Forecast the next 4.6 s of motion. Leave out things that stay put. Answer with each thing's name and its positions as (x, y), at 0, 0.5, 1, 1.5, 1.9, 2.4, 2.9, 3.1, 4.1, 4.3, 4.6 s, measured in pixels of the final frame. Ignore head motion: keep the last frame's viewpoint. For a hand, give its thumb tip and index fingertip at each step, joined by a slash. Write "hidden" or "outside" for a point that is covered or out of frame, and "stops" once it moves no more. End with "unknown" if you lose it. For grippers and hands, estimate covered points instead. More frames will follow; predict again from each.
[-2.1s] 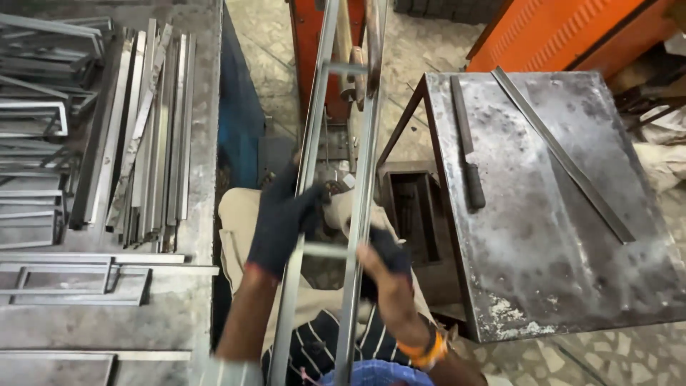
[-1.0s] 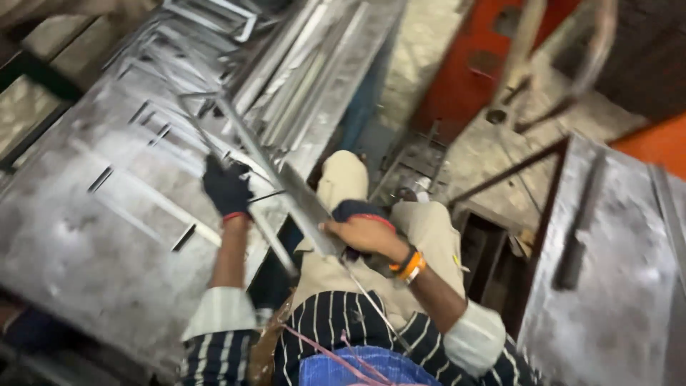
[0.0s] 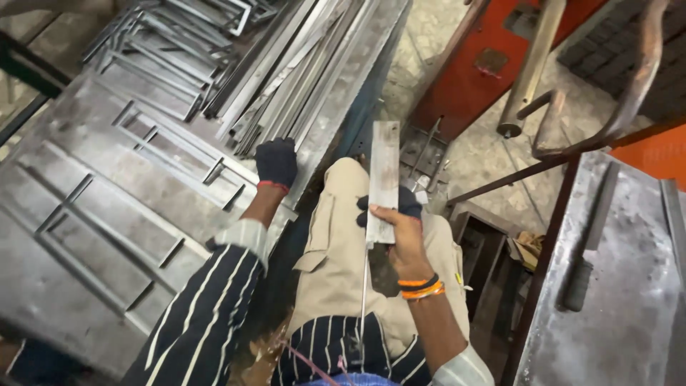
flat metal gauge plate with rod: (384, 182) (391, 189) (390, 195) (390, 196) (391, 172) (436, 108) (371, 147) (358, 153) (363, 179) (365, 171) (371, 166)
long metal angle strip: hidden hidden (336, 71) (335, 82) (374, 65) (431, 88) (363, 152) (351, 161) (361, 200) (362, 195) (366, 188)
metal rail with rectangular frame: (171, 142) (171, 142) (171, 142) (171, 142) (171, 142) (171, 142) (171, 142) (171, 142) (155, 169) (149, 169) (162, 108)
left hand: (295, 153)/(291, 150) (287, 144)/(280, 138) (301, 143)/(291, 135) (304, 161)/(298, 163) (368, 129)/(367, 132) (396, 206)/(400, 203) (360, 128)/(370, 133) (341, 132)/(358, 146) (202, 175)/(208, 170) (195, 169)/(197, 160) (175, 100)/(187, 98)
right hand: (375, 209)/(372, 198) (380, 215)/(376, 209) (381, 220)/(377, 214) (381, 220)/(375, 215) (388, 191)/(385, 190) (416, 156)/(415, 149) (370, 179)/(374, 174) (362, 180)/(364, 174) (394, 214)/(362, 238) (398, 213)/(374, 231) (400, 208)/(367, 230)

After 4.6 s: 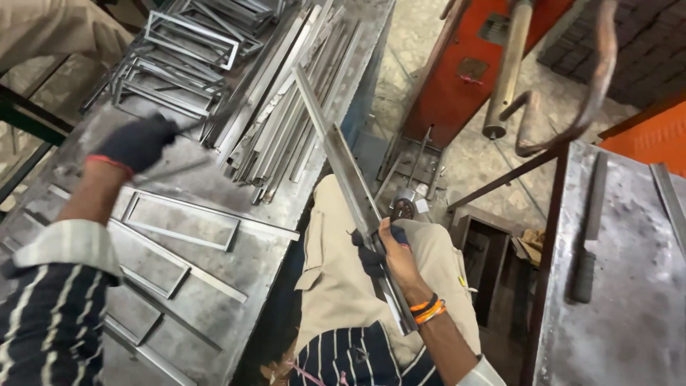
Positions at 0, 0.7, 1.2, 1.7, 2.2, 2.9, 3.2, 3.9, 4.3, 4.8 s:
flat metal gauge plate with rod: (354, 180) (384, 171) (404, 169) (440, 160) (501, 198) (533, 203) (524, 232) (556, 138) (538, 178) (513, 234)
long metal angle strip: (352, 202) (386, 193) (406, 191) (445, 179) (516, 217) (554, 218) (540, 238) (566, 142) (566, 139) (536, 256)
metal rail with rectangular frame: (150, 150) (347, 154) (385, 168) (449, 162) (574, 220) (647, 189) (608, 207) (602, 99) (590, 95) (584, 235)
left hand: (162, 141)/(174, 137) (318, 103)/(316, 79) (355, 118)/(354, 95) (400, 146)/(401, 134) (444, 171)/(451, 164) (501, 162)/(502, 125) (488, 193)/(483, 150) (505, 115)/(509, 100) (504, 111)/(503, 108) (458, 230)/(464, 211)
right hand: (387, 218)/(358, 243) (403, 220)/(386, 234) (418, 219)/(405, 228) (451, 217)/(428, 224) (502, 258)/(470, 257) (524, 257)/(486, 262) (512, 288)/(481, 299) (557, 163)/(523, 177) (549, 162)/(521, 172) (492, 303)/(472, 282)

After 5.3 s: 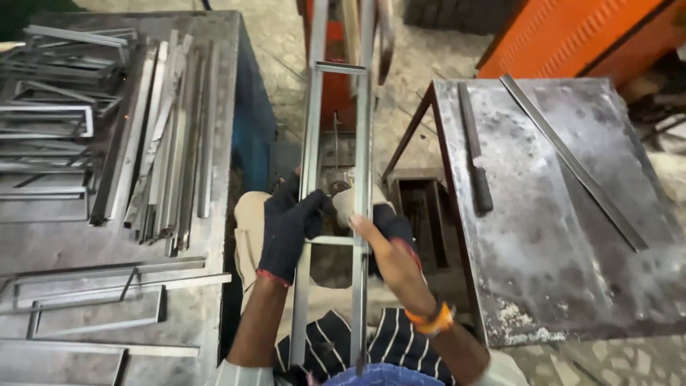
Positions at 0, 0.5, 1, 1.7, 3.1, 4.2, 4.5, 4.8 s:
flat metal gauge plate with rod: (301, 214) (228, 246) (215, 229) (250, 188) (284, 190) (274, 161) (250, 174) (250, 201)
long metal angle strip: (362, 182) (125, 229) outside outside outside outside hidden hidden
metal rail with rectangular frame: (330, 155) (78, 229) outside outside outside outside hidden hidden
long metal angle strip: hidden hidden hidden hidden (241, 170) (269, 168) (255, 196) (258, 221)
left hand: (317, 193)/(316, 174) (143, 236)/(136, 236) outside (169, 257)/(167, 254) (256, 178)/(261, 188) (252, 143)/(265, 142) (231, 158)/(246, 155) (204, 225)/(196, 220)
right hand: (367, 229)/(355, 212) (242, 250)/(266, 241) (234, 243)/(227, 240) (254, 208)/(249, 207) (282, 204)/(281, 192) (288, 191)/(291, 196) (287, 214)/(272, 234) (294, 219)/(280, 250)

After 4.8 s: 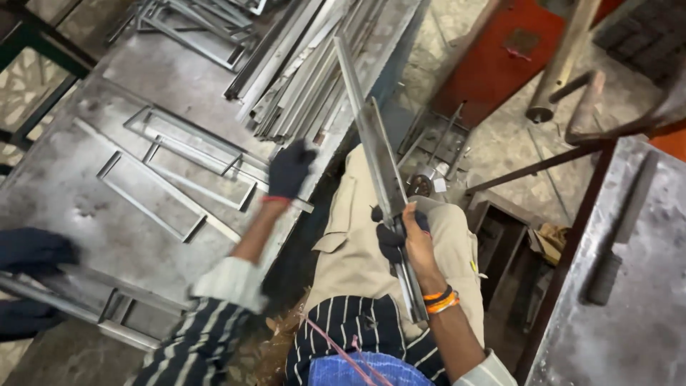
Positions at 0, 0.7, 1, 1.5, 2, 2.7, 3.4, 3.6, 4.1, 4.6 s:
flat metal gauge plate with rod: (383, 159) (397, 158) (403, 152) (420, 145) (469, 173) (559, 188) (578, 177) (576, 168) hidden hidden
long metal angle strip: (378, 182) (395, 179) (406, 173) (446, 161) (499, 200) (612, 213) (644, 191) (638, 173) (657, 116) (642, 210)
metal rail with rectangular frame: (153, 193) (144, 193) (196, 105) (378, 119) (449, 152) (572, 153) (609, 130) (602, 117) (642, 59) (618, 141)
left hand: (314, 153)/(307, 142) (175, 176)/(179, 174) (187, 86)/(191, 89) (370, 57)/(361, 25) (446, 68)/(445, 55) (516, 175)/(522, 134) (524, 155)/(529, 104) (525, 141)/(527, 133) (557, 89)/(561, 85) (519, 159)/(518, 159)
right hand: (416, 201)/(382, 220) (425, 202)/(409, 214) (423, 200)/(399, 211) (429, 213)/(393, 212) (464, 239)/(443, 235) (534, 249)/(498, 254) (554, 228)/(532, 210) (563, 209)/(525, 203) (601, 155)/(568, 160) (542, 243)/(533, 223)

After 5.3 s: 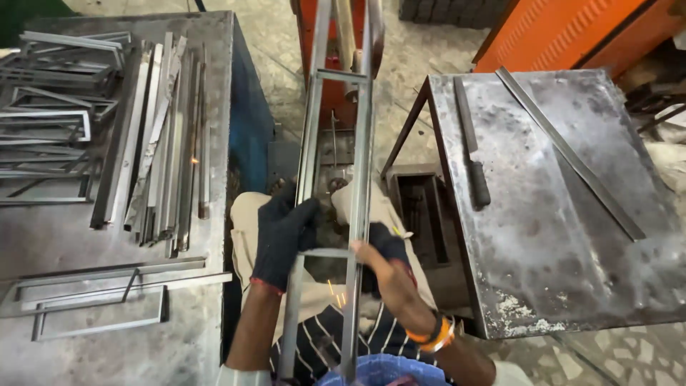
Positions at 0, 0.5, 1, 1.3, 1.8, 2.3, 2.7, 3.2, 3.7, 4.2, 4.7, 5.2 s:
flat metal gauge plate with rod: hidden (276, 190) (245, 246) (232, 222) (289, 206) (296, 223) (275, 208) (263, 120) (248, 170) (214, 210) (267, 201) (274, 192)
long metal angle strip: (360, 188) (231, 166) (79, 344) outside outside hidden hidden hidden hidden hidden hidden hidden
metal rail with rectangular frame: (328, 163) (200, 167) (22, 375) outside outside hidden hidden hidden hidden hidden hidden hidden
long metal angle strip: hidden hidden hidden hidden hidden (199, 207) (237, 173) (261, 143) (253, 191) (225, 224) (273, 220) (280, 211)
metal rail with rectangular frame: hidden hidden (85, 263) (85, 263) (85, 263) (85, 263) (85, 263) (85, 263) (85, 263) (85, 263) (88, 258) (81, 276)
left hand: (313, 201)/(315, 196) (228, 191)/(224, 175) (71, 372)/(71, 371) (81, 374)/outside (190, 200)/(187, 201) (206, 255)/(217, 252) (236, 181)/(240, 176) (291, 213)/(300, 209) (223, 158)/(239, 150) (185, 194)/(214, 206) (87, 249)/(96, 239) (83, 262)/(83, 257)
right hand: (359, 243)/(349, 232) (294, 227)/(320, 235) (263, 259)/(262, 261) (254, 253)/(243, 241) (297, 228)/(292, 218) (303, 243)/(299, 234) (287, 224)/(288, 223) (279, 162)/(281, 161) (266, 202)/(271, 191) (261, 232)/(249, 263) (309, 228)/(300, 242) (319, 222)/(314, 228)

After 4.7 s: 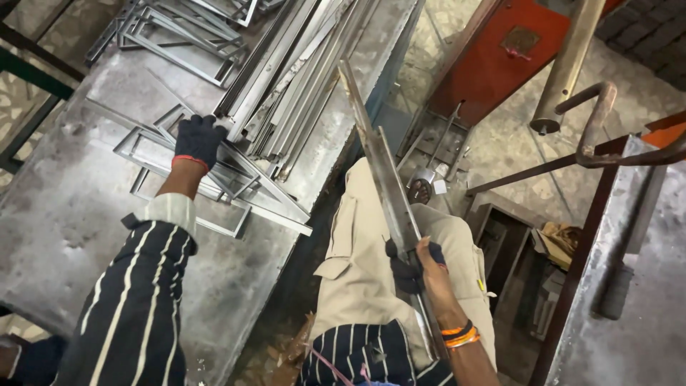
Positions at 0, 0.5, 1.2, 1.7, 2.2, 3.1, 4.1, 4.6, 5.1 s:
flat metal gauge plate with rod: (394, 191) (403, 184) (428, 184) (487, 192) (568, 256) (582, 256) hidden hidden hidden
long metal angle strip: (390, 212) (398, 205) (420, 205) (471, 221) (550, 270) (570, 257) (609, 162) (560, 264) (553, 288)
metal rail with rectangular frame: (209, 150) (200, 166) (366, 128) (450, 182) (544, 229) (561, 208) (624, 103) (566, 208) (535, 256)
left hand: (210, 140)/(221, 135) (205, 153)/(208, 148) (354, 109)/(344, 73) (434, 156)/(425, 120) (529, 201)/(525, 146) (537, 186)/(538, 146) (569, 126)/(575, 120) (513, 225)/(521, 213) (484, 279)/(491, 262)
right hand: (424, 243)/(405, 249) (434, 240)/(421, 241) (435, 255)/(417, 256) (480, 269)/(450, 271) (536, 334)/(506, 318) (556, 316)/(513, 292) (612, 190)/(576, 187) (551, 307)/(544, 274) (520, 363)/(510, 327)

